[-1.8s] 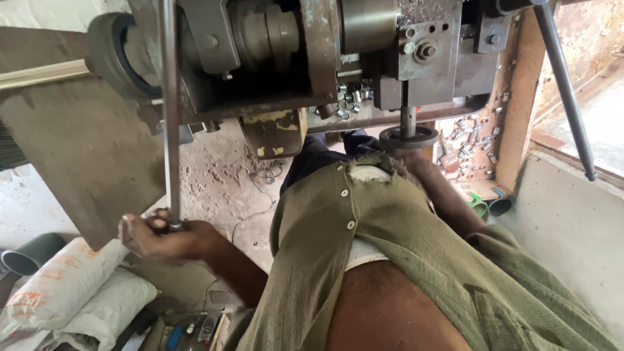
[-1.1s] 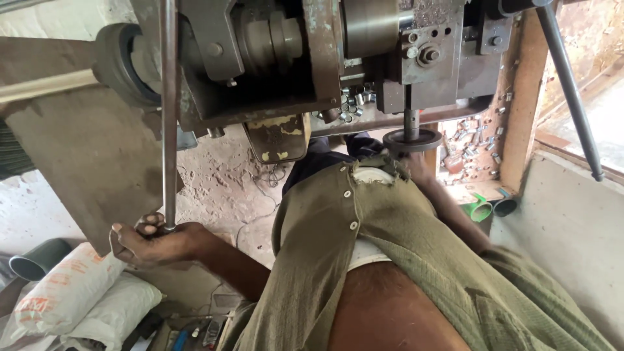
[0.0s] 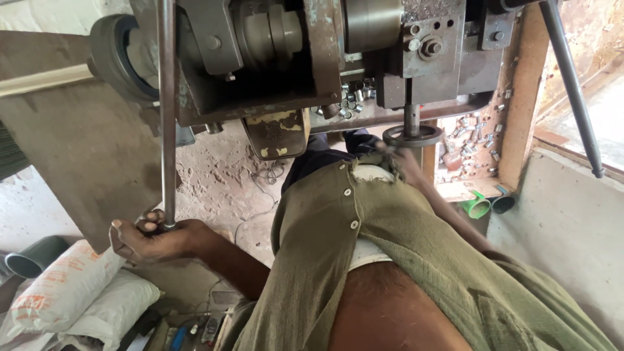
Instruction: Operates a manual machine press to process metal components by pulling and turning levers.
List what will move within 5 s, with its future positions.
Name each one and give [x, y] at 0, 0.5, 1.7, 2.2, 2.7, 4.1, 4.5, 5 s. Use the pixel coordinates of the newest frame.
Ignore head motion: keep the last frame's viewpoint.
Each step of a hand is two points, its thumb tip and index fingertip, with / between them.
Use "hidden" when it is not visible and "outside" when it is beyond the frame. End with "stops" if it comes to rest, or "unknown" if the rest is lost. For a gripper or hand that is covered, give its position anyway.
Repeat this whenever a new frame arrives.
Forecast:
left hand: [122, 224]/[126, 214] [150, 214]/[135, 218] [116, 225]/[127, 216] [124, 231]/[129, 214] [141, 222]/[128, 214] [117, 222]/[126, 213] [124, 226]/[128, 212] [126, 222]/[130, 214]
right hand: [392, 148]/[393, 139] [396, 143]/[387, 143] [464, 125]/[432, 137] [443, 129]/[419, 135] [417, 154]/[412, 153] [466, 122]/[430, 131] [441, 128]/[417, 136] [416, 156]/[409, 154]

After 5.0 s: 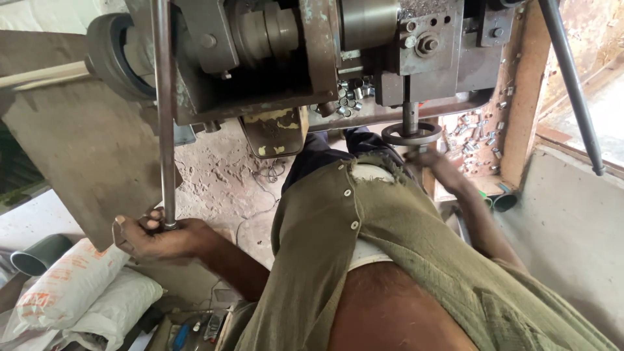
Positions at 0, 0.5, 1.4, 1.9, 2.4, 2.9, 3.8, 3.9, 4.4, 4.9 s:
left hand: [123, 225]/[127, 218] [112, 225]/[119, 221] [118, 224]/[123, 219] [122, 227]/[128, 218] [152, 219]/[134, 217] [116, 226]/[124, 221] [118, 226]/[124, 222] [118, 227]/[124, 221] [119, 225]/[125, 220] [138, 224]/[140, 214]
right hand: [414, 157]/[407, 154] [396, 146]/[384, 140] [465, 123]/[428, 131] [396, 143]/[397, 143] [398, 147]/[391, 146] [411, 154]/[409, 145] [466, 125]/[430, 134] [465, 124]/[428, 134] [398, 137]/[397, 141] [399, 138]/[385, 134]

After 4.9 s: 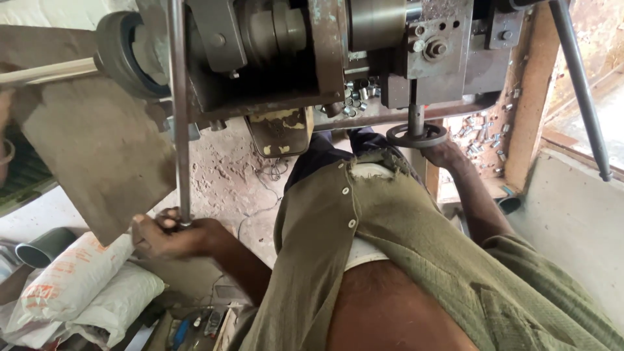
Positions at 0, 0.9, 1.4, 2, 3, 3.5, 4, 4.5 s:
left hand: [143, 220]/[145, 211] [121, 223]/[126, 218] [121, 226]/[125, 221] [128, 223]/[131, 216] [119, 229]/[124, 220] [119, 227]/[124, 224] [121, 223]/[124, 219] [146, 223]/[141, 217]
right hand: [404, 138]/[390, 134] [464, 127]/[430, 134] [464, 124]/[430, 131] [422, 151]/[413, 151] [422, 142]/[415, 136] [472, 126]/[430, 132] [397, 140]/[397, 144] [403, 138]/[394, 133]

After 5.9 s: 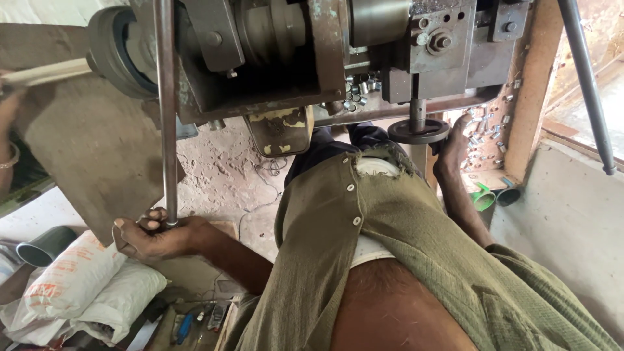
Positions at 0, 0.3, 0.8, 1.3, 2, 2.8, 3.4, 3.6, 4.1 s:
left hand: [119, 226]/[125, 217] [124, 226]/[129, 218] [138, 222]/[134, 217] [118, 226]/[127, 216] [120, 224]/[129, 215] [124, 221]/[130, 215] [119, 226]/[125, 219] stops
right hand: [471, 120]/[435, 130] [406, 139]/[404, 141] [400, 143]/[393, 138] [427, 135]/[416, 132] [474, 121]/[439, 135] [421, 134]/[415, 134] [409, 143]/[402, 131] [430, 144]/[424, 137] [464, 121]/[433, 130]

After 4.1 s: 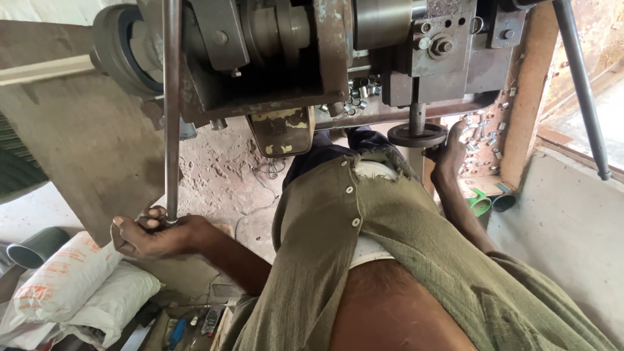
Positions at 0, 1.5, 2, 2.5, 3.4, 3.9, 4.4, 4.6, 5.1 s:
long shiny steel lever: [172, 108] [198, 121] [205, 137] [179, 129] [145, 114] [147, 96] [129, 90] [109, 70] outside
dark metal handwheel: [417, 135] [400, 142] [405, 140] [407, 136] [370, 142] stops
dark gray lever with hub: [583, 88] [583, 88] [583, 88] [583, 88] [583, 88] [583, 88] [583, 88] [583, 88] outside
left hand: [115, 224]/[123, 218] [161, 211]/[167, 208] [170, 199]/[163, 200] [144, 202]/[141, 196] [183, 173]/[154, 156] [183, 151]/[147, 127] [157, 142]/[130, 122] [147, 133]/[119, 117] [278, 131]/[274, 80]
right hand: [461, 126]/[431, 134] [413, 132]/[404, 128] [409, 135]/[403, 115] [418, 124]/[416, 122] [416, 134]/[426, 130] [405, 182]/[407, 187] [399, 192]/[402, 191] [442, 162]/[450, 165] [432, 67]/[457, 76]

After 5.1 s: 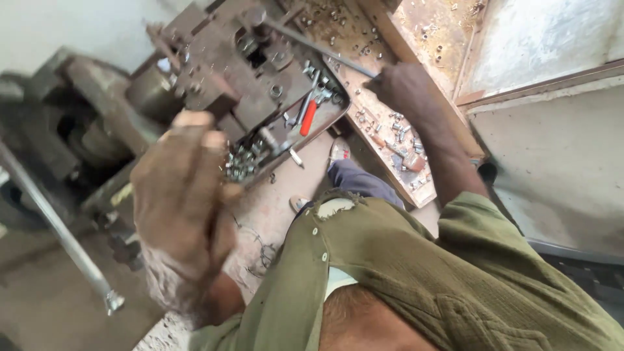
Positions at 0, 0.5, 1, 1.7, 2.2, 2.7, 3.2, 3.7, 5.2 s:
long shiny steel lever: [54, 219] [54, 219] [54, 219] [54, 219] [54, 219] [54, 219] [54, 219] [8, 216] [117, 119]
dark gray lever with hub: [324, 51] hidden hidden [192, 214] [283, 127] [390, 74] [403, 35] [380, 13] [404, 27]
left hand: [233, 179]/[212, 143] [392, 176]/[428, 62] [340, 233]/[413, 129] [370, 334]/[375, 209] outside/[409, 294] [206, 234]/[190, 220] [146, 237]/[127, 234] [143, 225]/[118, 217] [163, 216]/[161, 215]
right hand: [363, 94]/[386, 90] [314, 114]/[333, 114] [311, 129]/[326, 125] [293, 177]/[308, 167] [327, 156]/[341, 145] [422, 116]/[440, 123] [440, 72]/[461, 77] [416, 49]/[435, 37] [328, 58]/[324, 56]

